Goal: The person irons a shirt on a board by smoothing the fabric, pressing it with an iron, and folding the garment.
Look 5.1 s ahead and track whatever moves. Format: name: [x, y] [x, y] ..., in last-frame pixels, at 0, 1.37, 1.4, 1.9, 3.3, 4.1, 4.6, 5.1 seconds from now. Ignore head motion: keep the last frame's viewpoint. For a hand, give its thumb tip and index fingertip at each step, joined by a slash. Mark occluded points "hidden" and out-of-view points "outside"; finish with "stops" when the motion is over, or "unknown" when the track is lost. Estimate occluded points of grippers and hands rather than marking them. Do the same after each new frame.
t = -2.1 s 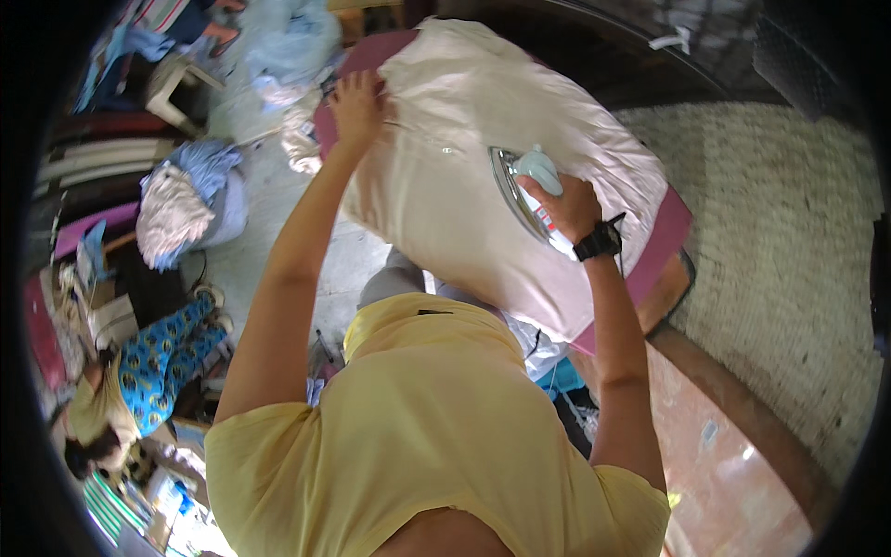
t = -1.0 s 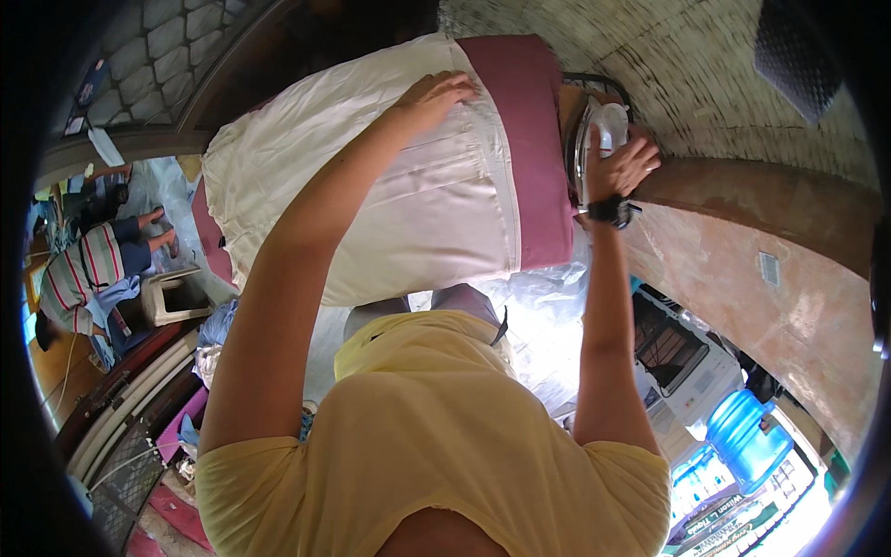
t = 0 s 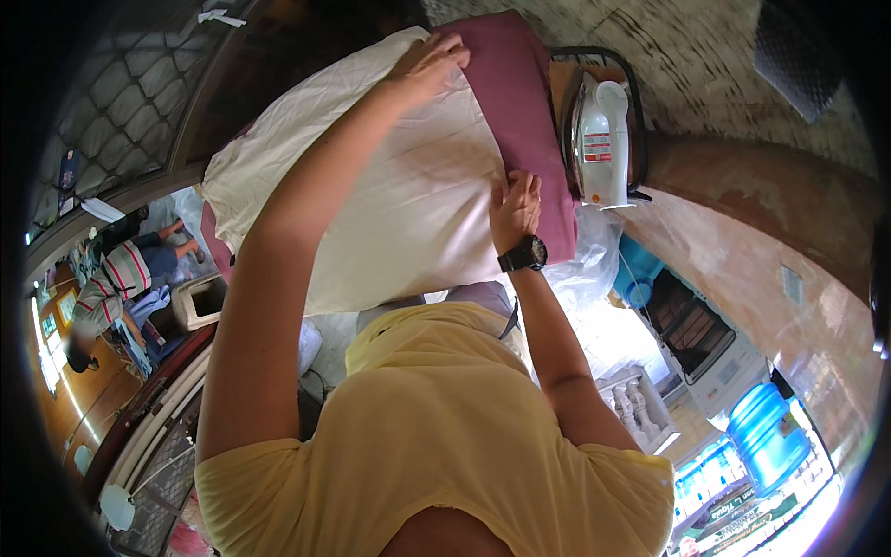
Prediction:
cream buttoned shirt with a hang tag: [376, 181] [382, 187] [378, 183] [356, 177] [352, 195] [341, 198] [360, 190] [385, 176]
left hand: [449, 74]/[453, 66] [433, 71]/[429, 46] [391, 84]/[380, 64] [221, 181]/[213, 177] [232, 156]/[223, 156] [247, 214]/[245, 204] [250, 202]/[245, 202] [238, 156]/[230, 161]
right hand: [499, 187]/[511, 179] [540, 197]/[556, 186] [523, 181]/[537, 168] [403, 146]/[412, 117] [328, 95]/[321, 91] [308, 89]/[305, 74] [513, 93]/[518, 75] [469, 18]/[481, 5]

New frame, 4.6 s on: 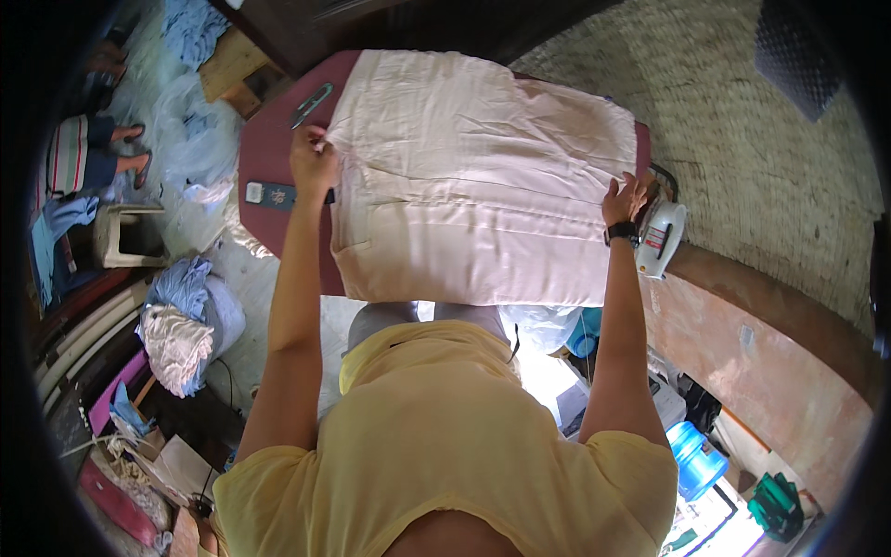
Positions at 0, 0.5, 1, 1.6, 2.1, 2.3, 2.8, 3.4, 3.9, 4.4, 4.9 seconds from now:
white and light-blue clothes iron: [659, 237] [659, 237] [659, 237] [659, 237] [656, 239] [673, 244] [506, 209] [452, 195] [423, 197] [401, 191] [393, 197]
cream buttoned shirt with a hang tag: [476, 188] [483, 184] [492, 188] [498, 192] [488, 191] [489, 193] [484, 206] [477, 202] stops
left hand: [332, 130]/[319, 127] [345, 72]/[331, 71] [342, 64]/[324, 58] [311, 148]/[300, 144] [363, 176]/[350, 175] [362, 179]/[354, 175] [364, 177]/[366, 170] [362, 189]/[361, 180] [349, 195]/[348, 184] [345, 210]/[341, 207] [340, 202]/[338, 205]
right hand: [612, 177]/[624, 168] [599, 101]/[606, 96] [623, 110]/[634, 108] [615, 208]/[627, 197] [662, 226]/[658, 230] [678, 219]/[671, 228] [493, 207]/[511, 179] [445, 185]/[461, 160] [419, 187]/[424, 152] [396, 191]/[402, 151] [387, 194]/[397, 152]

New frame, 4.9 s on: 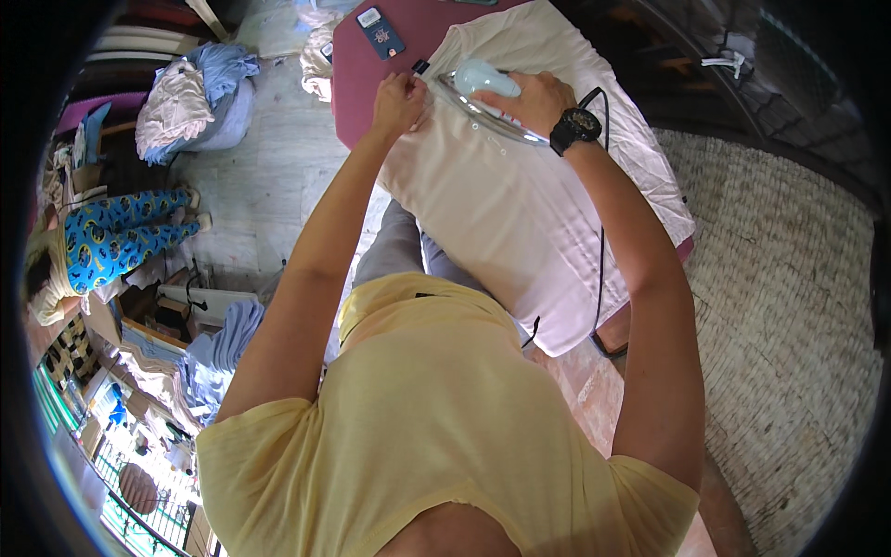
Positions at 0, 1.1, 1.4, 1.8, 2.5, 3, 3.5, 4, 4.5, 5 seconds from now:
white and light-blue clothes iron: [489, 96] [515, 124] [584, 223] [542, 150] [630, 352] [617, 305] [591, 256] [554, 193] [596, 263] [579, 246]
cream buttoned shirt with a hang tag: [529, 178] [534, 185] [530, 177] [528, 183] [541, 193] [535, 185] [536, 184] [543, 180] [536, 178] [533, 180]
left hand: [421, 86]/[417, 89] [445, 89]/[419, 89] [453, 96]/[421, 88] [446, 91]/[424, 86] [442, 102]/[427, 96] [455, 81]/[433, 76] [445, 80]/[439, 75] stops
right hand: [476, 100]/[506, 84] [492, 111]/[517, 106] [568, 218]/[586, 215] [522, 138]/[543, 136] [636, 335]/[635, 341] [604, 300]/[616, 298] [571, 258]/[591, 262] [523, 191]/[544, 194] [582, 270]/[598, 273] [561, 243]/[580, 251]

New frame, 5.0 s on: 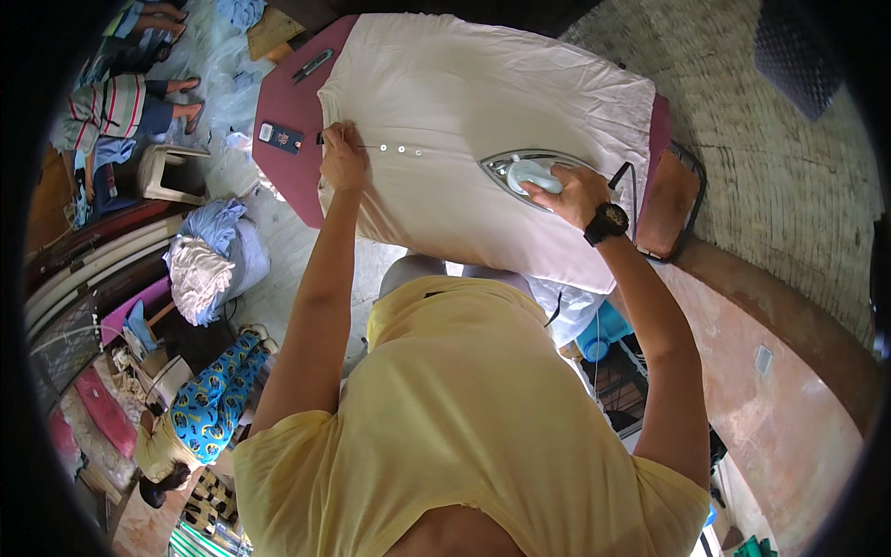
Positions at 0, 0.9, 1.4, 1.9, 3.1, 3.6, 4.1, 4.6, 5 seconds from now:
white and light-blue clothes iron: [537, 178] [607, 199] [668, 210] [672, 223] stops
cream buttoned shirt with a hang tag: [480, 150] [476, 148] [472, 149] [480, 152] [482, 134] [470, 173] [475, 161] [469, 172] [469, 170]
left hand: [351, 128]/[340, 127] [353, 129]/[335, 127] [309, 182]/[290, 180] [312, 200]/[308, 198] [322, 198]/[319, 202] [289, 242]/[286, 244] [337, 173]/[329, 157] [415, 72]/[435, 60] [420, 46]/[421, 43]
right hand: [521, 187]/[551, 182] [605, 197]/[622, 195] [683, 184]/[687, 202] [625, 242]/[636, 240] [628, 251]/[632, 256] [625, 304]/[631, 307] [610, 224]/[628, 216] [612, 138]/[624, 129] [624, 130]/[629, 131]

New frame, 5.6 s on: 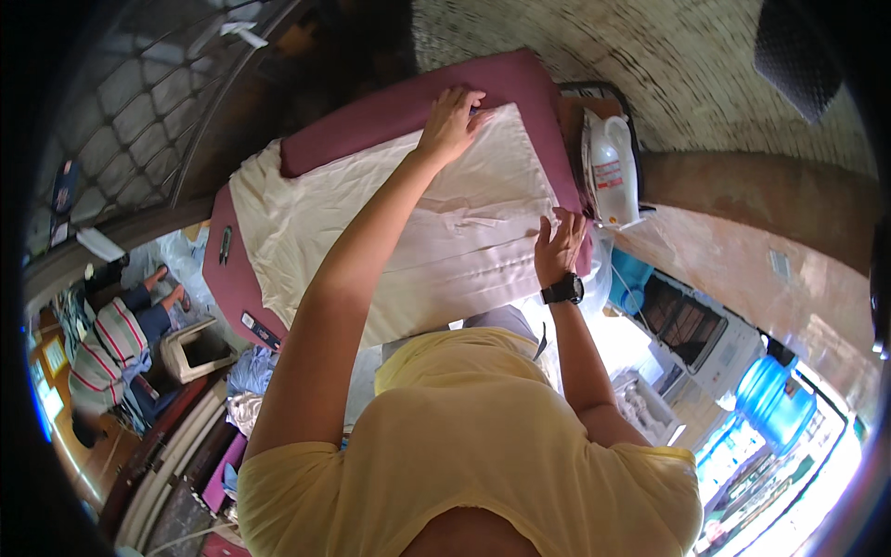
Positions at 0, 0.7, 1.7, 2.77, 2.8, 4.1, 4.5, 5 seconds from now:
white and light-blue clothes iron: [610, 170] [610, 170] [606, 158] [531, 135] [533, 134] [460, 152] [346, 168] [327, 183]
left hand: [481, 112]/[479, 99] [505, 102]/[501, 97] [523, 163]/[530, 135] [471, 173]/[462, 137] [471, 173]/[461, 136] [309, 176]/[300, 172] [287, 175]/[275, 164] [271, 252]/[265, 251]
right hand: [545, 216]/[557, 206] [553, 231]/[566, 230] [598, 168]/[623, 166] [508, 111]/[543, 115] [506, 107]/[543, 114] [456, 166]/[459, 125] [337, 181]/[355, 142] [324, 200]/[324, 163]

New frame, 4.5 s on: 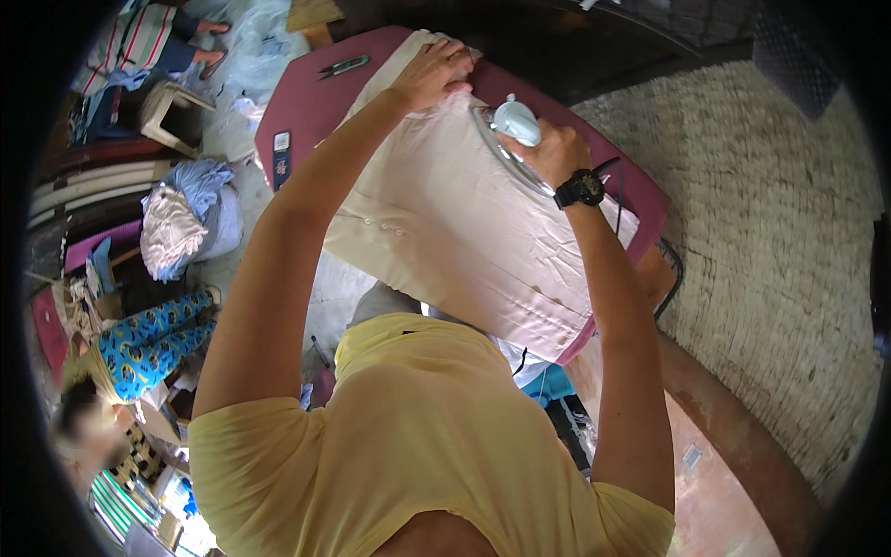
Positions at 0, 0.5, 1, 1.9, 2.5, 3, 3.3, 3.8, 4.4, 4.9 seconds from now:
white and light-blue clothes iron: [517, 139] [496, 131] [450, 141] [603, 244] [460, 173] [493, 207] [493, 221] [575, 275] [566, 272] [445, 204]
cream buttoned shirt with a hang tag: [466, 223] [451, 208] [462, 212] [459, 205] [457, 207] [441, 198] [451, 193] [457, 195] stops
left hand: [459, 84]/[463, 67] [362, 114]/[354, 107] [361, 106]/[347, 95] [344, 99]/[330, 99] [345, 110]/[335, 99] [327, 122]/[319, 106] [330, 121]/[327, 103] [333, 122]/[327, 107] [335, 129]/[333, 115] [336, 127]/[330, 116]
right hand: [506, 141]/[540, 133] [480, 140]/[505, 117] [444, 125]/[471, 130] [629, 240]/[625, 249] [473, 161]/[479, 180] [510, 219]/[508, 216] [495, 225]/[499, 232] [590, 282]/[591, 286] [579, 274]/[580, 285] [410, 220]/[442, 196]

